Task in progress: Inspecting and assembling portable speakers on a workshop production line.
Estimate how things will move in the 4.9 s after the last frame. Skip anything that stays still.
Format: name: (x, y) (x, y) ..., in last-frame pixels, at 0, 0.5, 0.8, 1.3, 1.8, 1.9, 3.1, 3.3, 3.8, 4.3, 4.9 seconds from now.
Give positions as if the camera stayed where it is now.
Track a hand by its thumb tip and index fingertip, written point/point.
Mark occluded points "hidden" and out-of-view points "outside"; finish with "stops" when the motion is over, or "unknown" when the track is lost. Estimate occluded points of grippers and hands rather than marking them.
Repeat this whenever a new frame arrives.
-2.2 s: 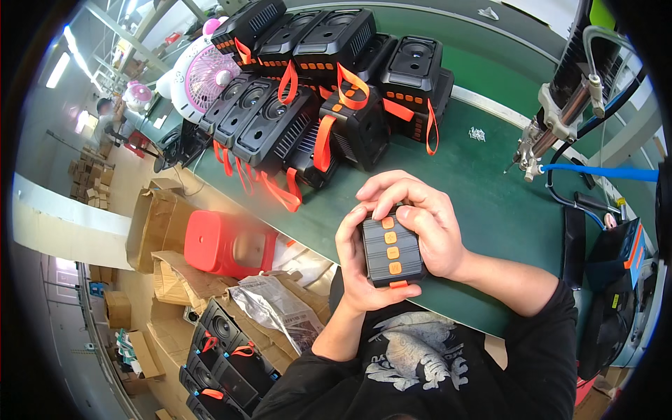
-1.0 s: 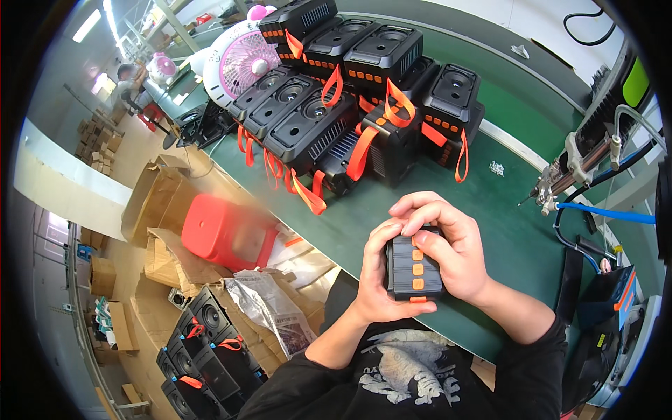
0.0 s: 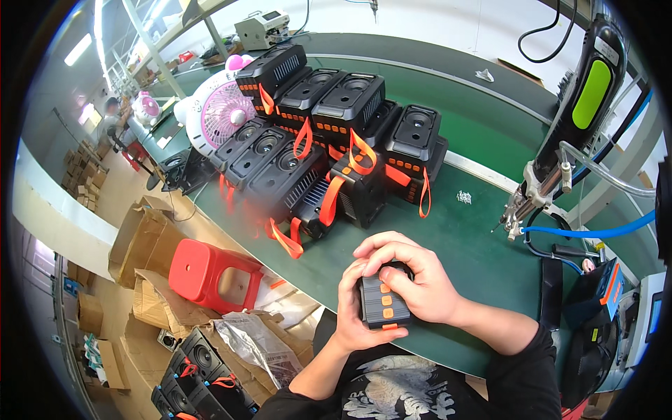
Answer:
black portable speaker with orange buttons and strap: (384, 298) (385, 304) (381, 302) (383, 300) (384, 302) (384, 302) (374, 298) (375, 299) (373, 299) (372, 281) (387, 283)
left hand: (406, 335)/(362, 266) (410, 327)/(379, 268) (407, 328)/(383, 267) (411, 326)/(373, 256) (409, 326)/(381, 262) (410, 326)/(381, 262) (398, 318)/(365, 261) (400, 319)/(368, 261) (399, 320)/(364, 260) (400, 305)/(365, 241) (348, 301)/(359, 231)
right hand: (385, 274)/(372, 272) (374, 306)/(367, 285) (375, 332)/(358, 295) (395, 324)/(358, 294) (400, 314)/(362, 291) (398, 316)/(360, 292) (377, 312)/(351, 280) (376, 315)/(350, 281) (377, 314)/(352, 282) (383, 288)/(353, 264) (343, 239)/(331, 214)

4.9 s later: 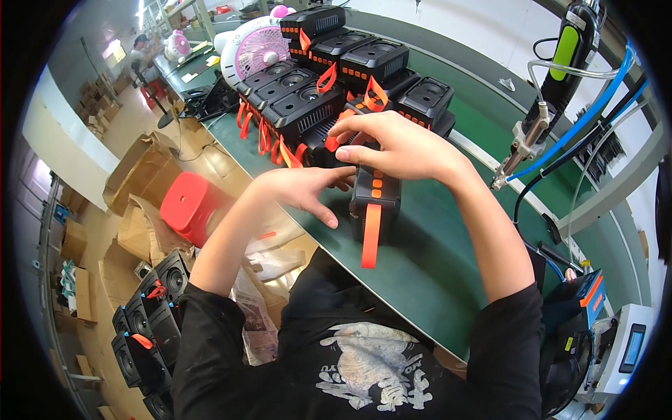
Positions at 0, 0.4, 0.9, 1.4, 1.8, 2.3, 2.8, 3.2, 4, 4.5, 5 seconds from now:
left hand: (333, 230)/(358, 171) (320, 240)/(327, 218) (330, 335)/(354, 328) (421, 366)/(441, 355) (484, 377)/(488, 354) (443, 135)/(410, 122) (399, 71)/(400, 50) (401, 34)/(374, 32) (409, 11)/(387, 15) (409, 7)/(389, 11) (412, 1)/(393, 6)
right hand: (344, 154)/(338, 136) (312, 158)/(304, 149) (291, 166)/(295, 160) (291, 164)/(295, 157) (292, 150)/(294, 142) (307, 130)/(310, 122) (313, 75)/(308, 68) (335, 55)/(332, 50) (362, 37)/(355, 29) (368, 39)/(375, 32) (373, 41)/(377, 31)

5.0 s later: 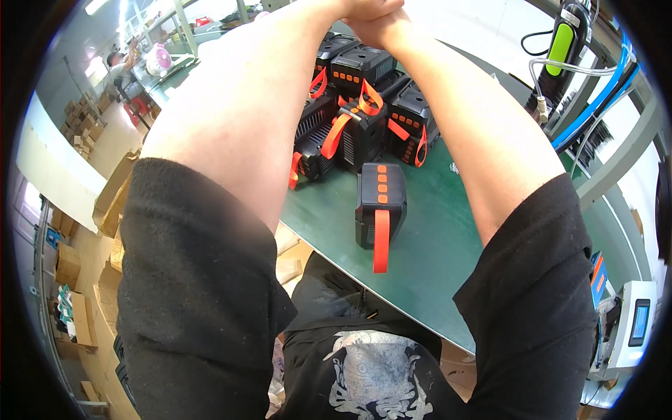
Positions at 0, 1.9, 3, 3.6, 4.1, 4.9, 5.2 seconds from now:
black portable speaker with orange buttons and strap: (381, 203) (387, 204) (375, 218) (368, 216) (368, 216) (378, 211) (380, 210)
left hand: (401, 2)/(382, 7) (394, 233)/(374, 162) (375, 254)/(342, 183) (358, 228)/(331, 189) (334, 209)/(348, 182) (345, 218)/(338, 201) (355, 209)/(344, 176)
right hand: (362, 44)/(364, 33) (385, 224)/(395, 156) (391, 247)/(381, 181) (367, 256)/(389, 175) (368, 259)/(393, 173) (401, 193)/(406, 166) (412, 233)/(402, 172)

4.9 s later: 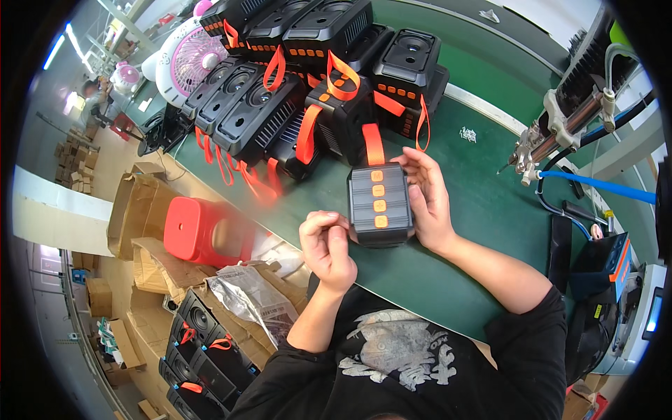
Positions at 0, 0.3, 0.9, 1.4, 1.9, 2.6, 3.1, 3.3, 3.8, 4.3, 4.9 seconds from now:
left hand: (340, 231)/(328, 214) (350, 220)/(332, 177) (324, 220)/(326, 202) (342, 212)/(341, 190) (359, 217)/(350, 182) (338, 211)/(353, 189) (332, 206)/(338, 183) (337, 210)/(348, 190) (344, 209)/(342, 185) (353, 222)/(350, 179) (368, 246)/(343, 187)
right hand: (403, 190)/(407, 149) (419, 250)/(402, 161) (423, 196)/(409, 149) (435, 199)/(404, 154) (420, 179)/(401, 161) (418, 254)/(400, 168) (436, 216)/(399, 169) (434, 224)/(399, 165) (423, 200)/(392, 170) (413, 192)/(398, 160) (404, 268)/(402, 170)

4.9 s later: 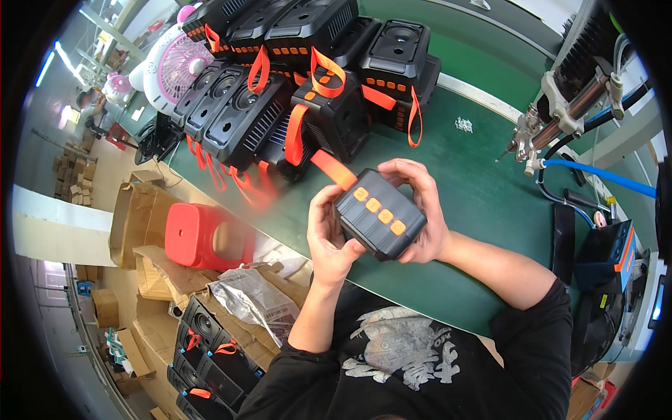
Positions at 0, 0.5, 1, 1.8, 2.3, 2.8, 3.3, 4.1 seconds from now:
black portable speaker with orange buttons and strap: (379, 214) (383, 181) (378, 197) (375, 203) (370, 208) (369, 209) (378, 208) (388, 216)
left hand: (364, 247)/(336, 186) (360, 214)/(347, 176) (370, 228)/(341, 178) (330, 201)/(331, 176) (323, 207)/(325, 183) (323, 204)/(323, 178) (336, 208)/(352, 183) (357, 217)/(353, 175)
right hand: (402, 268)/(395, 166) (430, 172)/(388, 157) (421, 195)/(383, 148) (404, 172)/(379, 146) (402, 178)/(379, 155) (399, 176)/(378, 156) (424, 198)/(376, 158) (436, 180)/(372, 149)

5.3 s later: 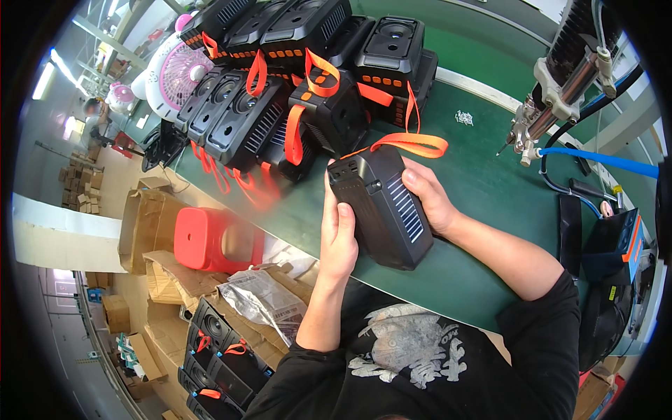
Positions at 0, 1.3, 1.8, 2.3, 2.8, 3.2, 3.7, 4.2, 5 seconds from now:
black portable speaker with orange buttons and strap: (380, 207) (379, 210) (373, 211) (371, 214) (368, 218) (367, 221) (366, 219) (372, 214) (379, 213)
left hand: (339, 199)/(337, 167) (334, 198)/(324, 172) (326, 202)/(319, 178) (325, 206)/(315, 180) (327, 215)/(314, 172) (340, 230)/(318, 167) (334, 224)/(357, 189) (323, 209)/(331, 166) (348, 213)/(330, 168)
right hand: (400, 168)/(376, 163) (400, 176)/(369, 157) (398, 173)/(368, 162) (400, 177)/(369, 168) (396, 186)/(366, 182) (399, 188)/(367, 182) (391, 188)/(372, 170) (397, 171)/(379, 154) (409, 195)/(374, 152)

